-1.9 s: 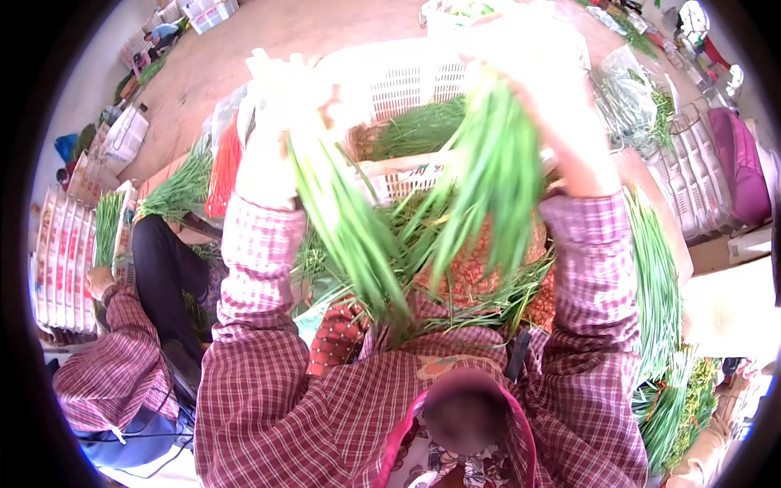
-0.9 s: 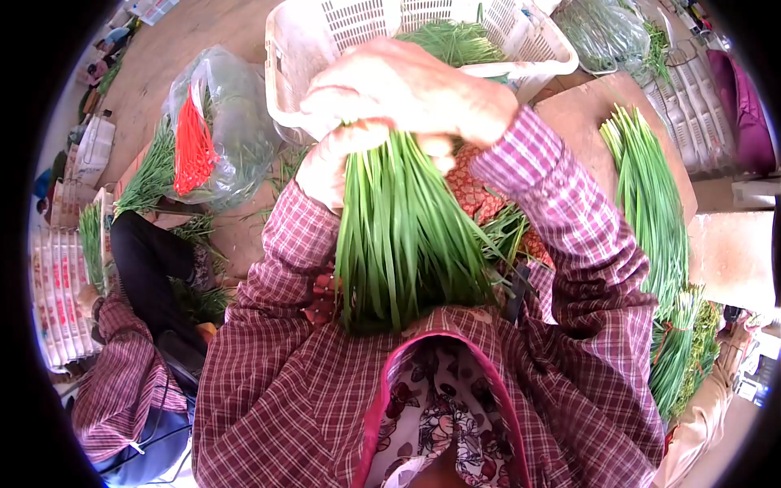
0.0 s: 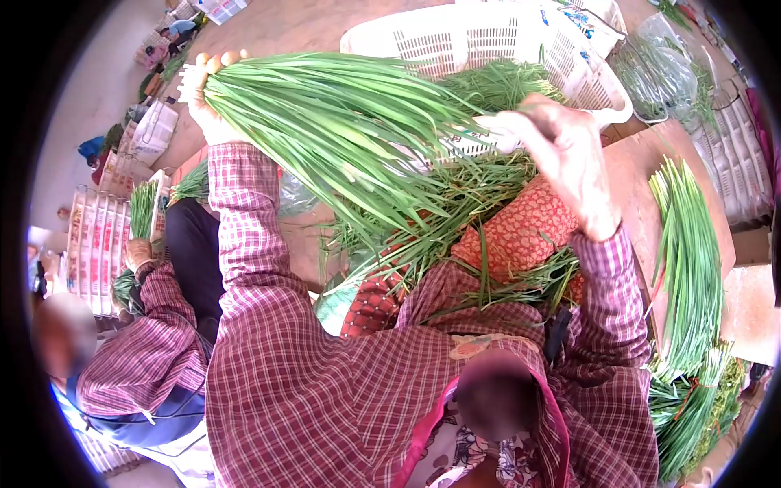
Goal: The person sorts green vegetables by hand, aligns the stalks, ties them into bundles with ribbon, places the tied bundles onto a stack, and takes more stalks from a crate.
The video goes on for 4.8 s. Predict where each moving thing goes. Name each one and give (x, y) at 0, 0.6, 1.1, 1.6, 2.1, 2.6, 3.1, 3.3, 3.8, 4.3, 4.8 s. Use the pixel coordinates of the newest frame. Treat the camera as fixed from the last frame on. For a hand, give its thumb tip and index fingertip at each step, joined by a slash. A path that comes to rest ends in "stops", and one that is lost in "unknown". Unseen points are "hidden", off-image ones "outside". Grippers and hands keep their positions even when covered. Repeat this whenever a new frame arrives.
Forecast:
bunch of green chives: (330, 122) (352, 112) (352, 114) (358, 125) (352, 113) (360, 112) (354, 113) (359, 112) (360, 107) (510, 124) (509, 213)
left hand: (202, 69)/(202, 63) (235, 62)/(236, 58) (251, 66)/(254, 57) (271, 60)/(271, 48) (247, 56)/(247, 56) (255, 50)/(254, 52) (239, 63)/(240, 64) (241, 61)/(241, 61) (219, 70)/(221, 68) (545, 151)/(554, 119) (564, 306)/(560, 301)
right hand: (501, 126)/(512, 132) (402, 129)/(397, 116) (384, 123)/(397, 108) (438, 132)/(444, 134) (442, 188)/(441, 184) (407, 157)/(420, 150) (449, 203)/(466, 206) (460, 146)/(468, 142) (463, 187)/(475, 189) (509, 248)/(524, 213) (548, 368)/(543, 352)

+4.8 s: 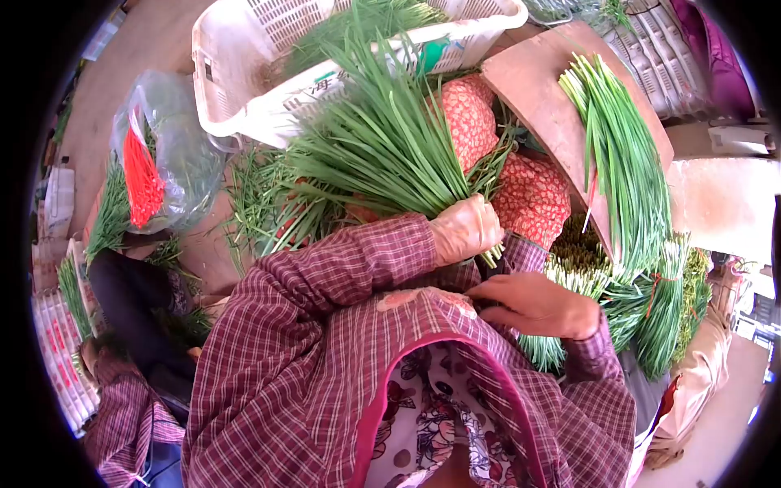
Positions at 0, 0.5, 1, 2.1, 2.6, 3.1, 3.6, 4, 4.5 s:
bunch of green chives: (397, 149) (389, 153) (393, 149) (383, 166) (383, 165) (388, 164) (388, 172) (382, 176) (340, 146)
left hand: (487, 233)/(481, 228) (472, 241)/(468, 239) (477, 243)/(474, 238) (468, 238)/(462, 237) (464, 240)/(461, 237) (478, 250)/(490, 242) (470, 245)/(467, 240) (488, 254)/(500, 240) (325, 118)/(335, 89)
right hand: (484, 312)/(473, 295) (418, 122)/(427, 109) (422, 86)/(435, 85) (373, 142)/(371, 127) (374, 147)/(381, 131) (336, 119)/(347, 121) (359, 152)/(356, 146) (356, 147)/(357, 139) (344, 54)/(320, 1)

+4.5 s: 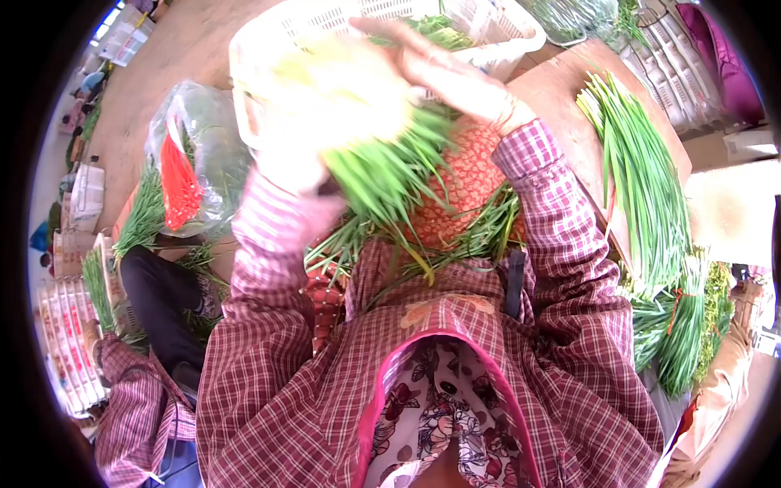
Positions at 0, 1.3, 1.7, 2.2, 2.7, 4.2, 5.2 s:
bunch of green chives: (378, 159) (262, 106) (269, 105) (248, 96) (263, 88) (331, 78) (421, 126)
left hand: (366, 135)/(374, 111) (129, 94)/(129, 85) (139, 85)/(141, 86) (118, 95)/(122, 96) (129, 87)/(128, 87) (211, 44)/(222, 46) (406, 19)/(407, 22)
right hand: (380, 81)/(355, 32) (309, 89)/(289, 83) (323, 68)/(314, 61) (364, 99)/(367, 86) (343, 139)/(319, 124) (369, 117)/(358, 94) (495, 128)/(485, 115)

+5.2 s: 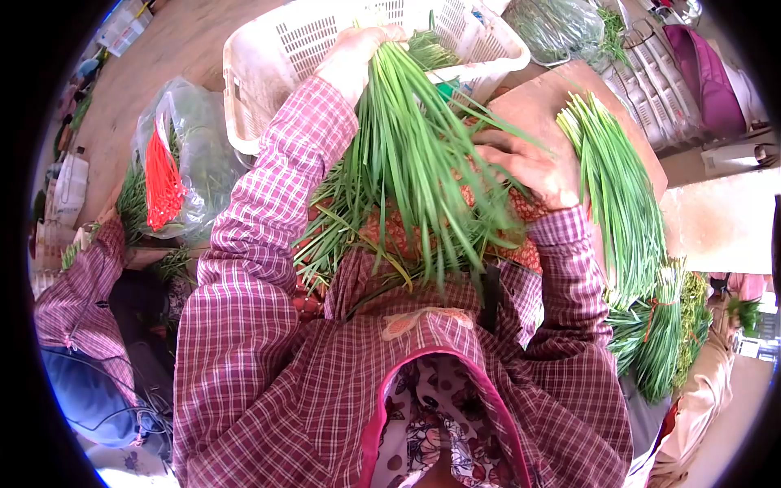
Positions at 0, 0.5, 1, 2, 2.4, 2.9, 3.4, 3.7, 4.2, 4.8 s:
bunch of green chives: (409, 140) (411, 144) (412, 134) (408, 105) (356, 42) (396, 123) (395, 151) (386, 167) (412, 167) (398, 181)
left hand: (403, 35)/(404, 39) (417, 35)/(422, 38) (413, 24)/(418, 29) outside outside (466, 211)/(463, 205) (463, 261)/(461, 250) (475, 253)/(476, 243) (460, 269)/(464, 261) (484, 238)/(492, 241)
right hand: (479, 144)/(470, 132) (412, 104)/(415, 88) (419, 91)/(418, 72) (449, 64)/(446, 61) (514, 135)/(487, 136) (466, 142)/(455, 135) (415, 157)/(410, 153) (389, 147)/(400, 139) (395, 53)/(393, 64) (375, 129)/(383, 120)

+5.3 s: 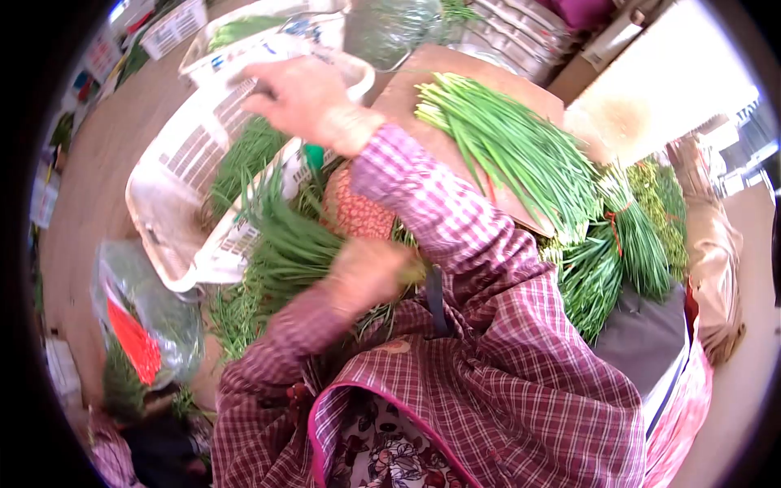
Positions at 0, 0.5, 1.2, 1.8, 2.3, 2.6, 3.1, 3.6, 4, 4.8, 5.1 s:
bunch of green chives: (305, 244) outside (489, 126) (508, 129) (501, 131) (492, 122) (506, 142) (530, 143) (534, 148) (544, 140) (542, 148)
red ribbon tie: (491, 189) (491, 189) (491, 189) (491, 189) (491, 189) (491, 189) (491, 189) (491, 189) (495, 175) (497, 109) (491, 113)
left hand: (399, 273)/(400, 263) outside (448, 27)/(438, 24) (497, 97)/(497, 87) (490, 77)/(486, 72) (435, 39)/(444, 51) (477, 134)/(515, 86) (475, 138)/(510, 97) (478, 137)/(508, 98) (490, 103)/(502, 68) (497, 86)/(486, 79)
right hand: (238, 118)/(248, 85) (421, 64)/outside (486, 119)/(499, 86) (570, 71)/(553, 55) (494, 103)/(517, 78) (492, 115)/(510, 86) (492, 122)/(513, 94) (546, 169)/(544, 155) (499, 206)/(496, 195) (501, 98)/(503, 96) (502, 104)/(504, 104)

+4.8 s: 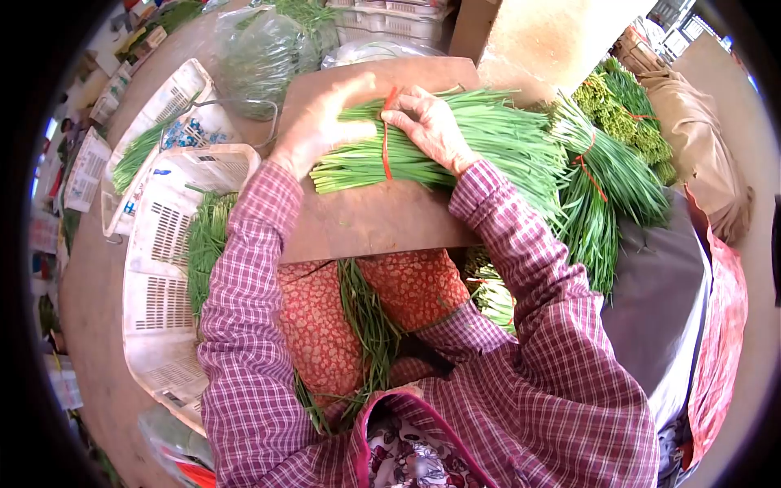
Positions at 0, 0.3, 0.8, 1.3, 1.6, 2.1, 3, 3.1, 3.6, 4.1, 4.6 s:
bunch of green chives: (458, 140) (463, 142) (460, 153) (445, 153) (474, 155) (493, 163) (472, 191) (466, 192) (458, 194) stops
red ribbon tie: (387, 132) (389, 130) (396, 149) (401, 157) (392, 168) (414, 159) (415, 185) (410, 186) stops
left hand: (373, 135)/(368, 80) (379, 95)/(365, 90) (377, 132)/(370, 135) (344, 84)/(331, 94) (358, 122)/(338, 123) (400, 109)/(396, 114) (401, 170)/(399, 160) (399, 168)/(398, 156) (391, 172)/(390, 137) (391, 166)/(390, 128) (396, 167)/(395, 123)
right hand: (382, 120)/(384, 114) (387, 127)/(391, 122) (396, 135)/(397, 126) (397, 150)/(399, 142) (401, 148)/(404, 141) (413, 149)/(418, 139) (412, 191)/(425, 178) (409, 187)/(423, 176) (409, 187)/(411, 175) (404, 188)/(407, 174) (404, 189)/(403, 176)

